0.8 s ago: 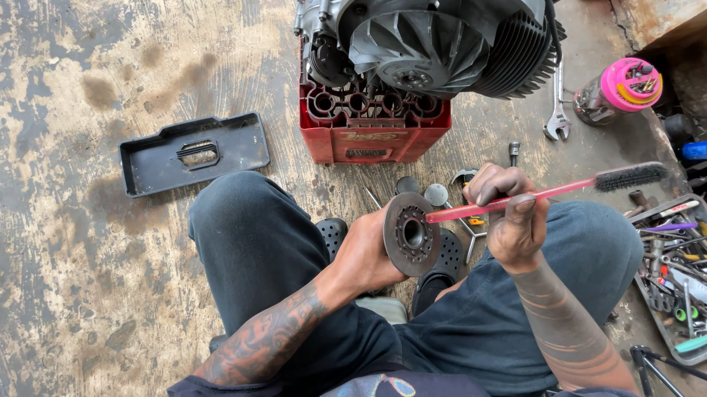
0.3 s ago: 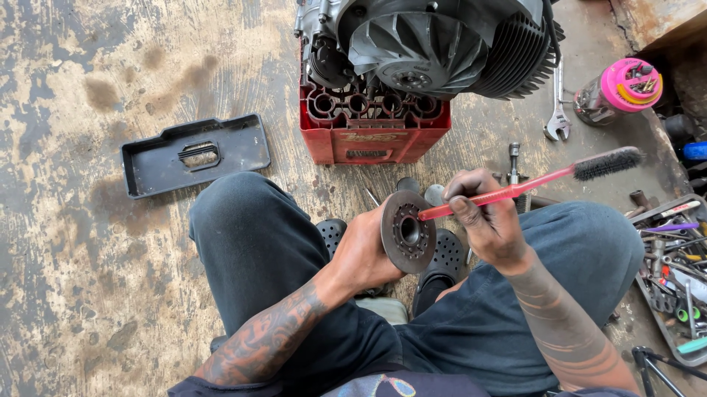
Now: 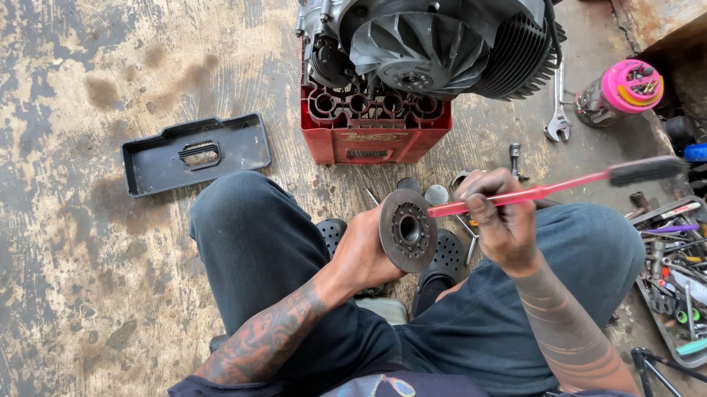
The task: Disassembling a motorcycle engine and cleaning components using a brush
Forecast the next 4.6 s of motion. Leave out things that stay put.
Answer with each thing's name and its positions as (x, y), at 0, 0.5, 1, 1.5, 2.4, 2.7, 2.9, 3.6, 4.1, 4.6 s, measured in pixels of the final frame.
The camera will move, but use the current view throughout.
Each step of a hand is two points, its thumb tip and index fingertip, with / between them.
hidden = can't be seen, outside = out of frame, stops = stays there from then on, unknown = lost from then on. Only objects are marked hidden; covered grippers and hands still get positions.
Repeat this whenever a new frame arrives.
red-handled cleaning brush: (556, 190) (555, 189) (572, 190) (488, 173) (455, 189) (456, 188) (456, 188) (458, 188) (439, 214) (451, 184)
left hand: (427, 251)/(421, 212) (429, 250)/(426, 209) (419, 251)/(412, 218) (418, 244)/(407, 215) (426, 242)/(415, 197) (426, 241)/(414, 198) (428, 241)/(416, 199) (426, 241)/(418, 198) (429, 242)/(422, 199) (430, 247)/(425, 198)
right hand: (468, 196)/(463, 202) (465, 198)/(463, 203) (489, 175)/(479, 185) (479, 175)/(468, 162) (449, 188)/(459, 181) (450, 187)/(462, 181) (450, 187)/(462, 182) (453, 187)/(463, 183) (440, 204)/(446, 199) (446, 185)/(452, 185)

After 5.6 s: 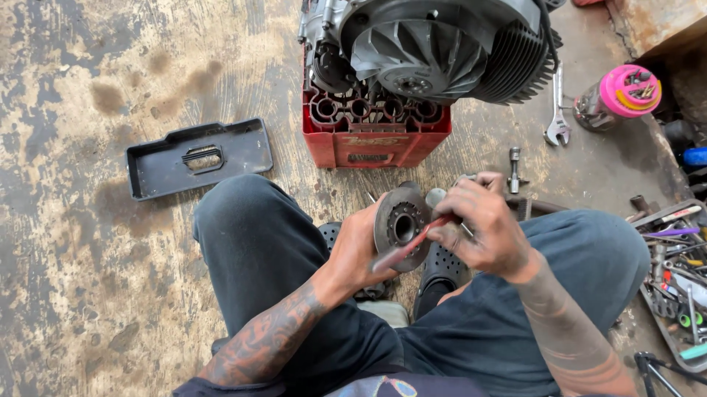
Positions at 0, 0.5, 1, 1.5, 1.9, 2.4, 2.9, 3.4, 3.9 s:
round metal clutch hub disc: (402, 228) (400, 231) (395, 226) (388, 225) (390, 225) (394, 224) (392, 224) (390, 226) (281, 168)
red-handled cleaning brush: (430, 229) (451, 199) (462, 193) (433, 239) (429, 241) (449, 209) (451, 202) (427, 226) (507, 159)
left hand: (424, 240)/(417, 201) (427, 245)/(416, 201) (425, 242)/(411, 201) (418, 241)/(403, 209) (413, 238)/(398, 208) (406, 231)/(389, 206) (397, 227)/(377, 204) (387, 222)/(364, 203) (314, 171)/(287, 159)
right hand: (422, 231)/(434, 220) (445, 202)/(455, 195) (456, 199)/(466, 190) (435, 232)/(446, 222) (428, 238)/(439, 228) (444, 211)/(455, 206) (450, 203)/(460, 197) (432, 219)/(443, 213) (515, 161)/(528, 168)

